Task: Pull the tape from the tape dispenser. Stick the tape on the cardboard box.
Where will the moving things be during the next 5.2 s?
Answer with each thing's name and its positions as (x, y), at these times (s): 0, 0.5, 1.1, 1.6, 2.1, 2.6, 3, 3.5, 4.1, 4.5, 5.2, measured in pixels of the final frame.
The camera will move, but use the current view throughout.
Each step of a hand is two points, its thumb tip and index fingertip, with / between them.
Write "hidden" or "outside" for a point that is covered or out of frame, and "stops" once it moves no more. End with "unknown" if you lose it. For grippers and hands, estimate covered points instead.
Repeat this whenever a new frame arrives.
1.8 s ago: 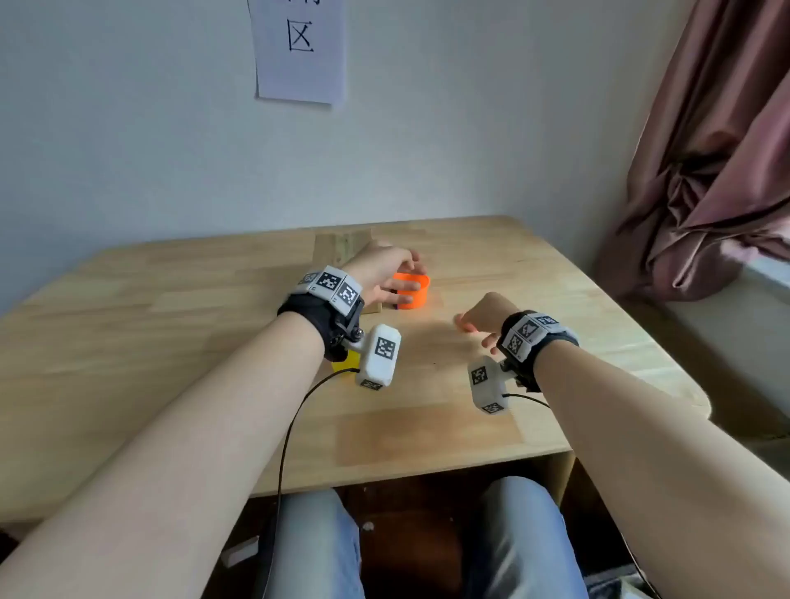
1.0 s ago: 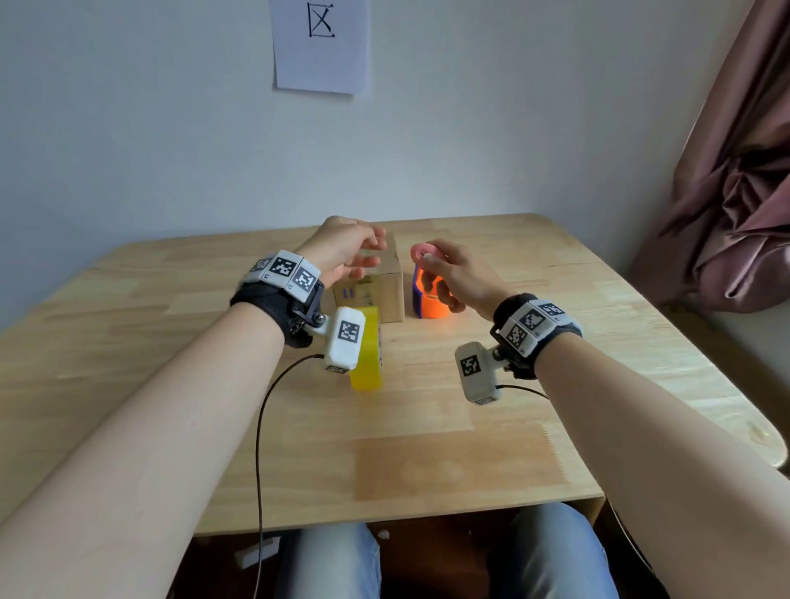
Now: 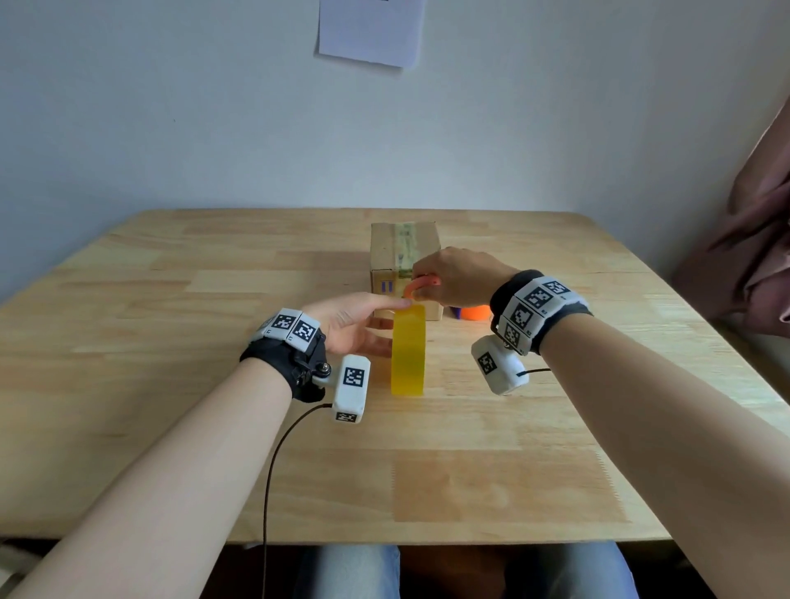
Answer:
yellow tape roll: (409, 350) (410, 348) (409, 349) (410, 357) (411, 356) (413, 359) (518, 278) (552, 325) stops
small pink cutter: (421, 285) (411, 287) (418, 289) (464, 317) (507, 343) (509, 351) stops
left hand: (414, 310)/(410, 316) (414, 308)/(413, 314) (416, 309)/(411, 313) (413, 318)/(415, 313) (416, 318)/(416, 320) (415, 312)/(412, 319) (404, 303)/(404, 317) (414, 312)/(399, 325) (401, 309)/(385, 311) (401, 311)/(386, 313) (400, 313)/(391, 321)
right hand: (417, 287)/(428, 295) (407, 291)/(412, 296) (415, 293)/(421, 298) (465, 307)/(482, 320) (493, 335)/(514, 342) (405, 320)/(420, 339) (500, 256)/(505, 265) (532, 330)/(546, 331) (409, 260)/(407, 252) (391, 277)/(393, 262) (385, 299)/(399, 261)

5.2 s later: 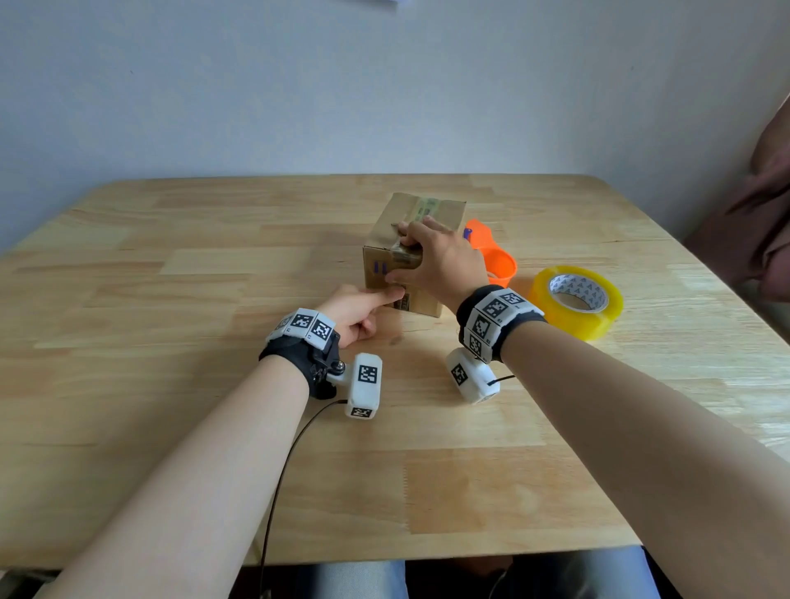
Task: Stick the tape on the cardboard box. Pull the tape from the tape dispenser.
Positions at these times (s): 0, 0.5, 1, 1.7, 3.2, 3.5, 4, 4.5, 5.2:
yellow tape roll: (576, 301) (576, 301) (576, 301) (576, 301) (576, 301) (573, 307) (576, 305) (493, 301) (432, 320)
left hand: (403, 295)/(392, 303) (371, 236)/(365, 240) (379, 243)/(368, 248) (379, 242)/(368, 249) (424, 280)/(399, 291) (450, 309)/(438, 309) (456, 311)/(449, 313) (510, 266)/(504, 276) (442, 297)/(436, 295)
right hand: (386, 280)/(400, 235) (383, 283)/(393, 236) (396, 275)/(409, 245) (402, 294)/(411, 246) (545, 300)/(539, 301) (549, 317)/(543, 305) (559, 317)/(555, 290) (501, 269)/(496, 245) (444, 288)/(441, 289)

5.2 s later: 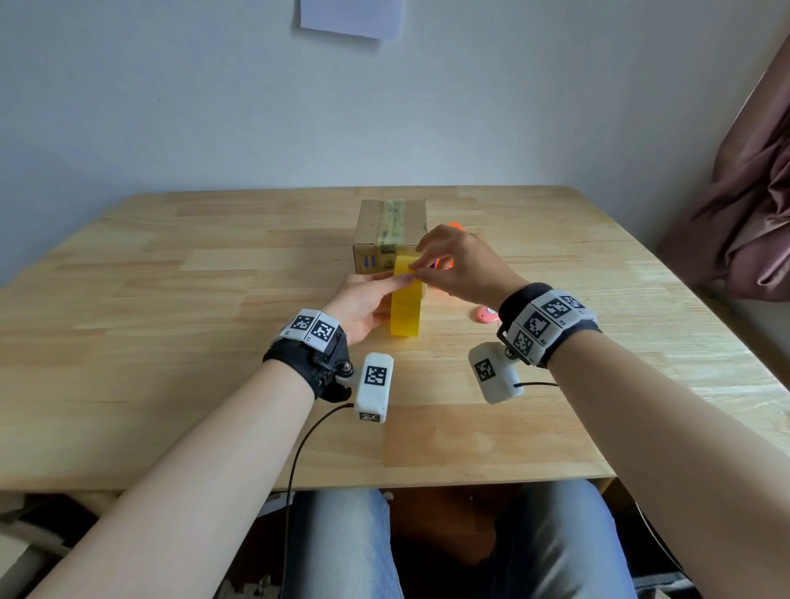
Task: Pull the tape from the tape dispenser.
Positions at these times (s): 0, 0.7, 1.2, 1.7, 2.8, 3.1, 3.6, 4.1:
yellow tape roll: (406, 296) (405, 306) (408, 310) (410, 316) (410, 314) (413, 313) (418, 313) (420, 312)
left hand: (415, 279)/(412, 279) (411, 307)/(414, 298) (415, 299)/(416, 297) (430, 289)/(419, 294) (428, 296)/(422, 297) (431, 298)/(424, 299) (439, 299)/(431, 300) (441, 295)/(431, 299)
right hand: (416, 270)/(414, 272) (392, 270)/(400, 262) (393, 273)/(401, 271) (409, 273)/(407, 272) (417, 281)/(413, 276) (416, 277)/(415, 275) (427, 277)/(424, 277) (432, 278)/(428, 275)

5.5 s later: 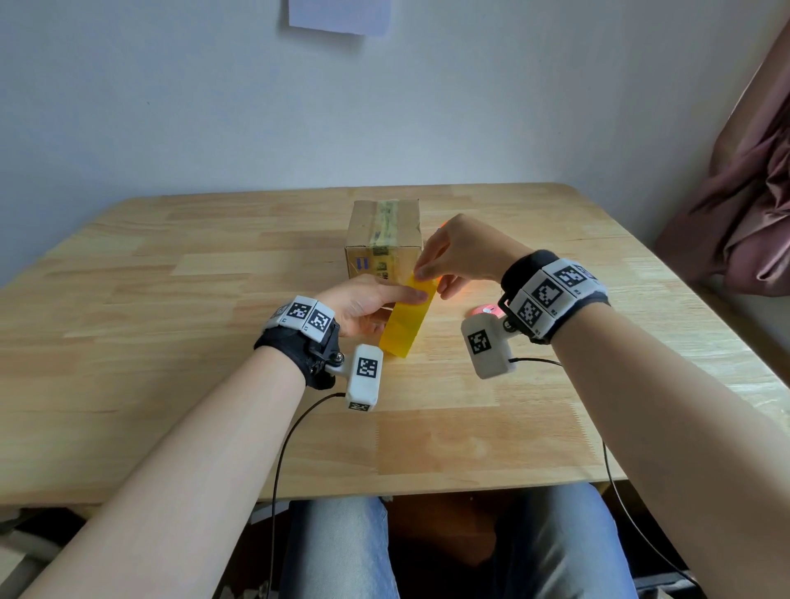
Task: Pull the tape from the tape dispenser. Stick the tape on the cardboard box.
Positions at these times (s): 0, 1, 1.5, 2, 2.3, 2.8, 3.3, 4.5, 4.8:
yellow tape roll: (409, 315) (417, 317) (416, 317) (416, 316) (416, 317) (418, 310) (413, 311) (427, 312) (425, 312)
left hand: (429, 303)/(420, 306) (440, 313)/(430, 310) (437, 309)/(430, 309) (437, 305)/(429, 307) (437, 304)/(427, 307) (426, 295)/(425, 302) (401, 276)/(398, 271) (400, 282)/(402, 283) (399, 279)/(402, 288)
right hand: (418, 280)/(419, 278) (433, 281)/(432, 282) (430, 283)/(426, 282) (429, 282)/(427, 278) (429, 282)/(425, 279) (414, 282)/(423, 300) (395, 295)/(414, 305) (403, 291)/(429, 302) (404, 292)/(428, 301)

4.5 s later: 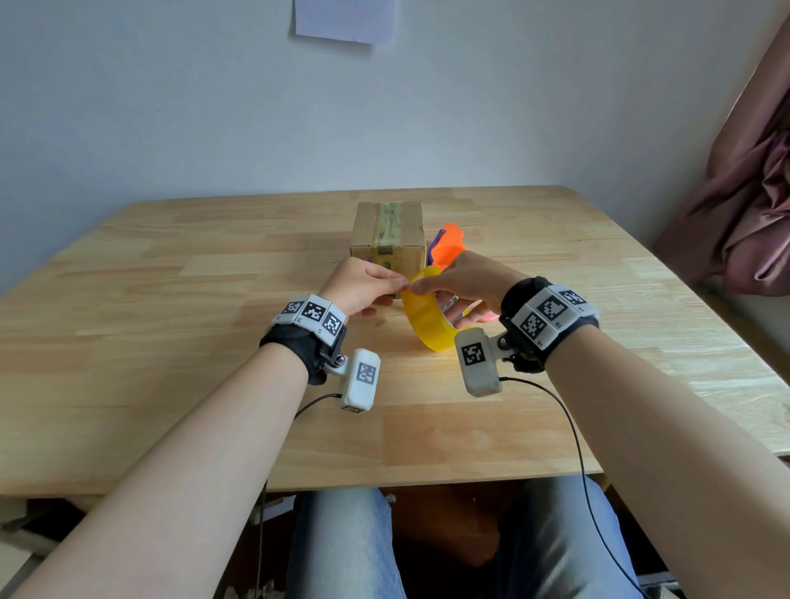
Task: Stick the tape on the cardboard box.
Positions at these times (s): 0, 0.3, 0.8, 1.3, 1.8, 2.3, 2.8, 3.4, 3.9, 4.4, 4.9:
left hand: (405, 280)/(407, 281) (404, 278)/(407, 286) (407, 269)/(407, 271) (411, 270)/(414, 274) (411, 265)/(415, 269) (419, 264)/(422, 269) (444, 293)/(437, 290) (450, 284)/(439, 291) (461, 285)/(442, 295) (450, 289)/(436, 295) (446, 279)/(431, 286)
right hand: (408, 288)/(433, 299) (409, 289)/(432, 298) (409, 284)/(431, 298) (411, 285)/(431, 297) (415, 280)/(424, 294) (429, 272)/(425, 271) (441, 267)/(446, 269) (447, 269)/(449, 262) (457, 260)/(463, 266) (439, 270)/(453, 266) (421, 256)/(428, 253)

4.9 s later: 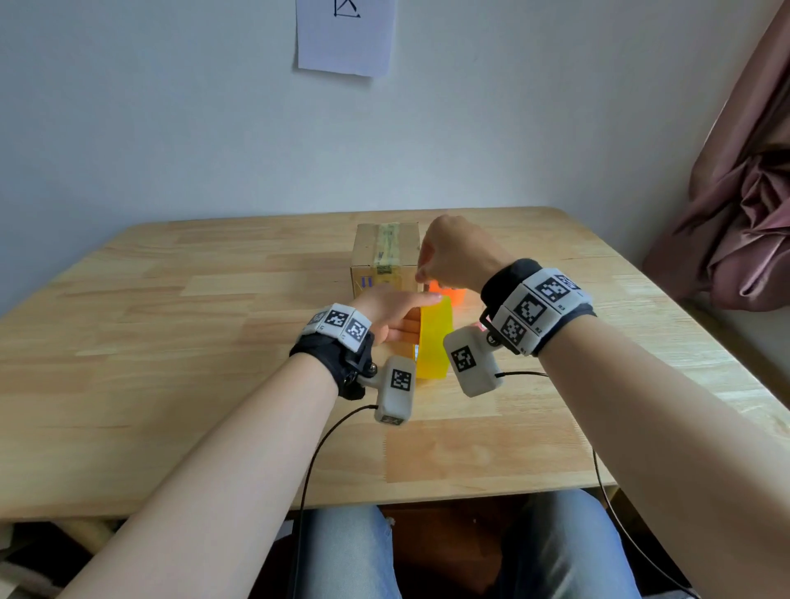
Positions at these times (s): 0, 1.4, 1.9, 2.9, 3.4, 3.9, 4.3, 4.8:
left hand: (445, 296)/(429, 303) (425, 292)/(426, 296) (424, 296)/(425, 298) (421, 294)/(424, 304) stops
right hand: (420, 274)/(427, 272) (427, 283)/(422, 268) (421, 287)/(425, 286) (434, 289)/(427, 287) (432, 291)/(441, 298) (426, 295)/(430, 295) (427, 298)/(432, 301) (419, 298)/(441, 306)

